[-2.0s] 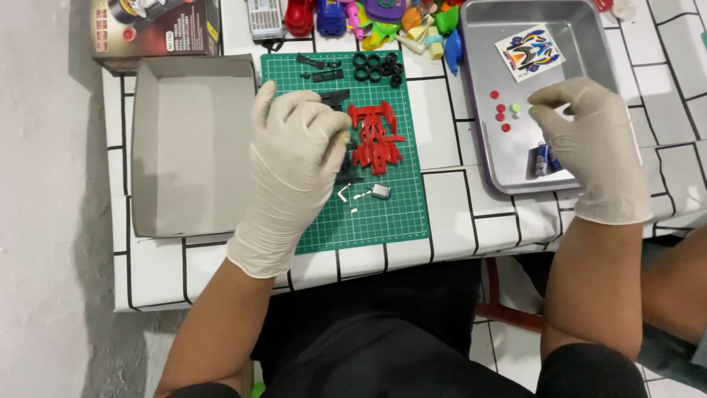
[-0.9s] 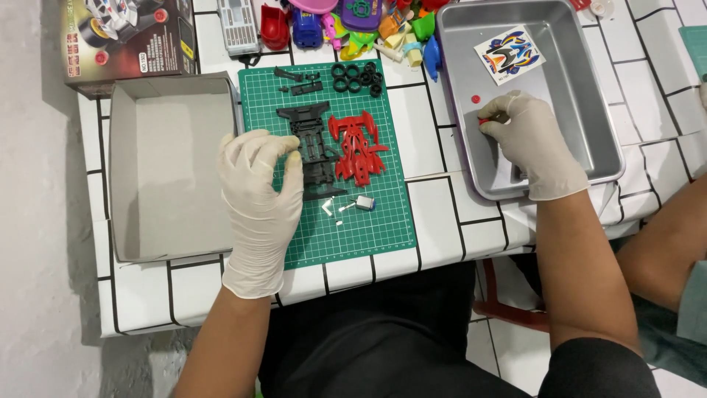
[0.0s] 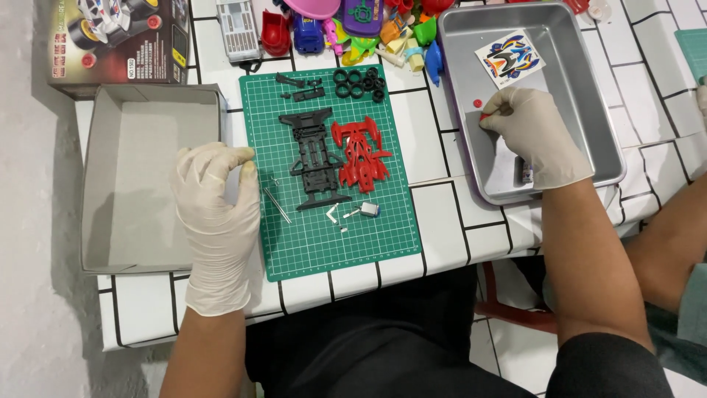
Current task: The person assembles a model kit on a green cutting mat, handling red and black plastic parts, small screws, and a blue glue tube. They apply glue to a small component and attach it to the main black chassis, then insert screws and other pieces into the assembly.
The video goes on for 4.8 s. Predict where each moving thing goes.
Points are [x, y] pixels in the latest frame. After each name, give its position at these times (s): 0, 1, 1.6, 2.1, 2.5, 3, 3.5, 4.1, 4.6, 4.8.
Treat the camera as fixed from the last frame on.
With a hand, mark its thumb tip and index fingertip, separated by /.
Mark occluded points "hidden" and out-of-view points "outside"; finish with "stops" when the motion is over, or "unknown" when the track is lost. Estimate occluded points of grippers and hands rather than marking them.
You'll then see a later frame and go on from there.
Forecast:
small red roller: [477, 103] [492, 89] [266, 154] [269, 156] stops
small red roller: [484, 116] hidden hidden hidden [283, 151] [282, 157] stops
left hand: [251, 162]/[253, 157] [256, 170]/[256, 161] [234, 221]/[230, 196] [234, 219]/[228, 199] [235, 214]/[229, 196] [226, 210]/[224, 198] stops
right hand: [484, 127]/[484, 114] [487, 98]/[486, 95] [269, 166]/[268, 165] [274, 152]/[270, 149] [292, 155]/[289, 151] [283, 139]/[281, 146] [285, 137]/[280, 139] [280, 127]/[268, 137] [286, 140]/[278, 145] [287, 144]/[278, 145]

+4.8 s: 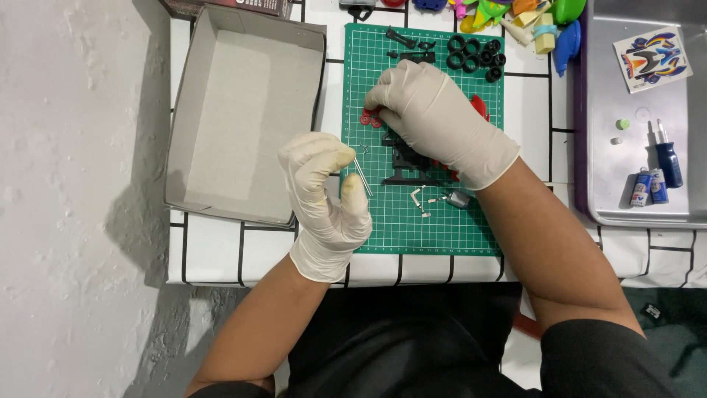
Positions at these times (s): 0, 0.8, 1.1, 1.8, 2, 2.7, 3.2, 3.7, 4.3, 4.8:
small green gear: [622, 124] [622, 124] [622, 124] hidden hidden [624, 136] [503, 176] [394, 212] [399, 218] [405, 219]
tiny white pinion gear: [615, 140] [615, 140] [615, 140] hidden hidden hidden hidden hidden hidden [395, 209]
left hand: [349, 174]/[347, 159] [351, 172]/[352, 157] [365, 170]/[374, 155] [417, 158]/[416, 155] [408, 154]/[408, 151] [402, 155]/[403, 149] [396, 151]/[399, 137] stops
right hand: [382, 110]/[372, 110] [378, 116]/[371, 111] [382, 118]/[382, 116] [629, 129]/[620, 129] [635, 131]/[636, 132] [628, 141]/[627, 137] [409, 201]/[404, 200] [412, 202]/[409, 204] [403, 214]/[411, 211] [405, 207]/[404, 205]

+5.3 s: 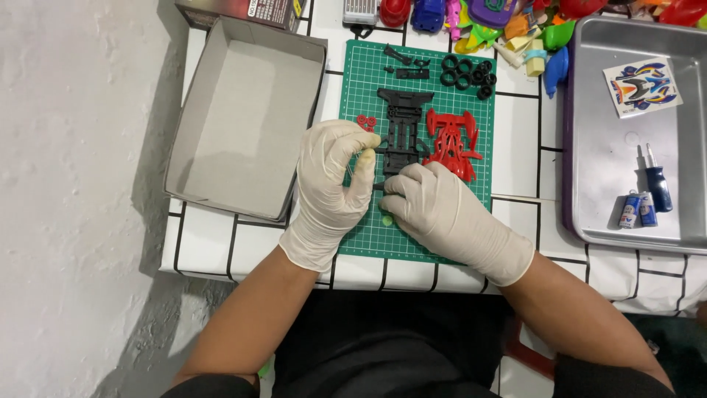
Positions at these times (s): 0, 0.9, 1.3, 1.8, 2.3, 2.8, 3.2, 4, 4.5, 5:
left hand: [369, 149]/[379, 143] [371, 136]/[377, 128] [340, 142]/[325, 115] [340, 140]/[307, 110] [356, 120]/[323, 87] [349, 123]/[314, 82] [356, 140]/[345, 105] [448, 175]/[453, 144] [501, 182]/[520, 127] [488, 225]/[514, 146]
right hand: [395, 207]/[392, 207] [466, 132]/[461, 132] [515, 113]/[521, 100] [515, 106]/[515, 100] [511, 110]/[501, 106] [515, 108]/[502, 101] [521, 111]/[511, 101] [525, 105]/[519, 91] [509, 131]/[557, 74] [484, 161]/[483, 122]

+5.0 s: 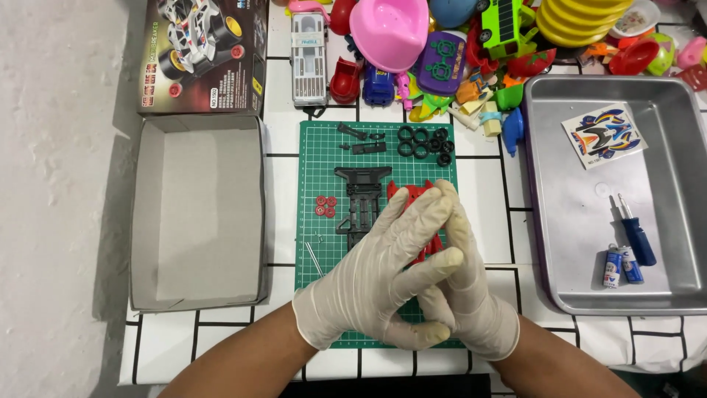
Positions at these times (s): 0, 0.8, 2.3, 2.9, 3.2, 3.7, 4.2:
left hand: [447, 331]/[456, 257] [456, 309]/[434, 213] [387, 263]/[401, 202] [367, 261]/[389, 203] [358, 255]/[380, 207] [363, 241]/[356, 255] [357, 245]/[376, 246]
right hand: [445, 241]/[442, 196] [438, 248]/[467, 183] [487, 213]/[470, 205] [485, 199]/[481, 237] [471, 213]/[452, 239] [470, 209]/[452, 233] [445, 214]/[434, 225]

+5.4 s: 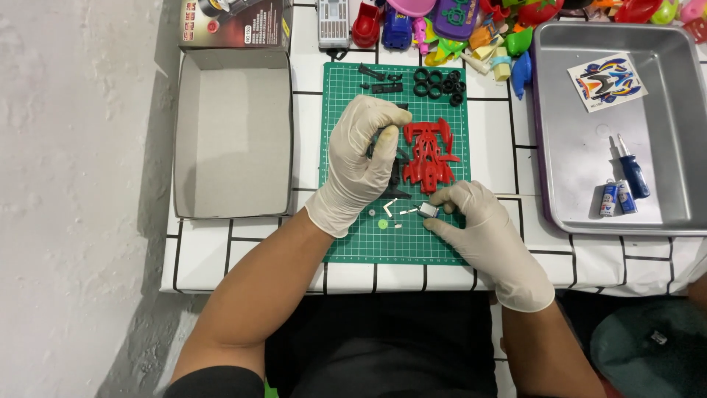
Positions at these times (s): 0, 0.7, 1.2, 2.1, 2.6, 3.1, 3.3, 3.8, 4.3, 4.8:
small silver motor with blue cap: [429, 210] [410, 187] [378, 199] [374, 204] [372, 205] [372, 205] [370, 207] [368, 207] hidden hidden
left hand: [391, 126]/[411, 119] [408, 179]/[400, 174] [380, 203]/[377, 195] [375, 208]/[372, 197] stops
right hand: [429, 223]/[429, 203] [411, 197]/[397, 179] [385, 208]/[372, 192] [378, 209]/[371, 203] [374, 208]/[368, 203] [374, 208]/[368, 203] [375, 207]/[369, 202] [371, 201]/[378, 195] [367, 204]/[380, 201] [369, 206]/[384, 203]

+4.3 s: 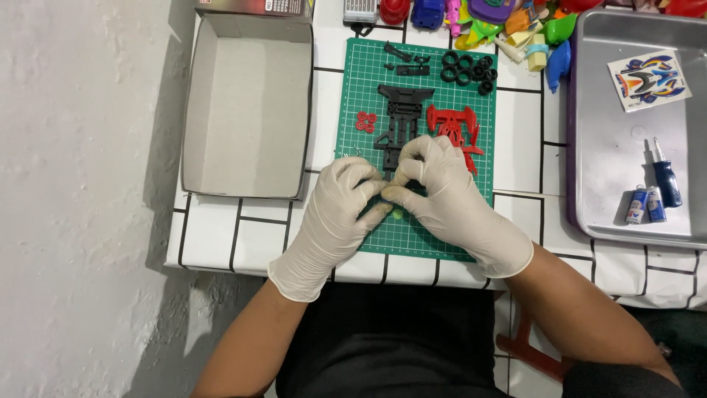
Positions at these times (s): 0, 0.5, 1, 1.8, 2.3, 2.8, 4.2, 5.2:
small silver motor with blue cap: hidden hidden hidden hidden [436, 118] [429, 134] [431, 144] [435, 152]
tiny white pinion gear: hidden hidden hidden hidden [451, 135] [443, 142] [448, 153] [454, 160]
left hand: [393, 199]/[384, 190] [393, 202]/[387, 187] [392, 202]/[387, 188] [395, 203]/[388, 187] [436, 128]/[445, 117] [429, 135]/[440, 135] [445, 150]/[441, 142] [448, 159]/[436, 151]
right hand: [383, 193]/[397, 191] [385, 195]/[400, 193] [383, 196]/[401, 194] [384, 197]/[400, 190] [446, 165]/[478, 134] [435, 157]/[451, 132] [437, 154]/[442, 155] [447, 166]/[448, 142]

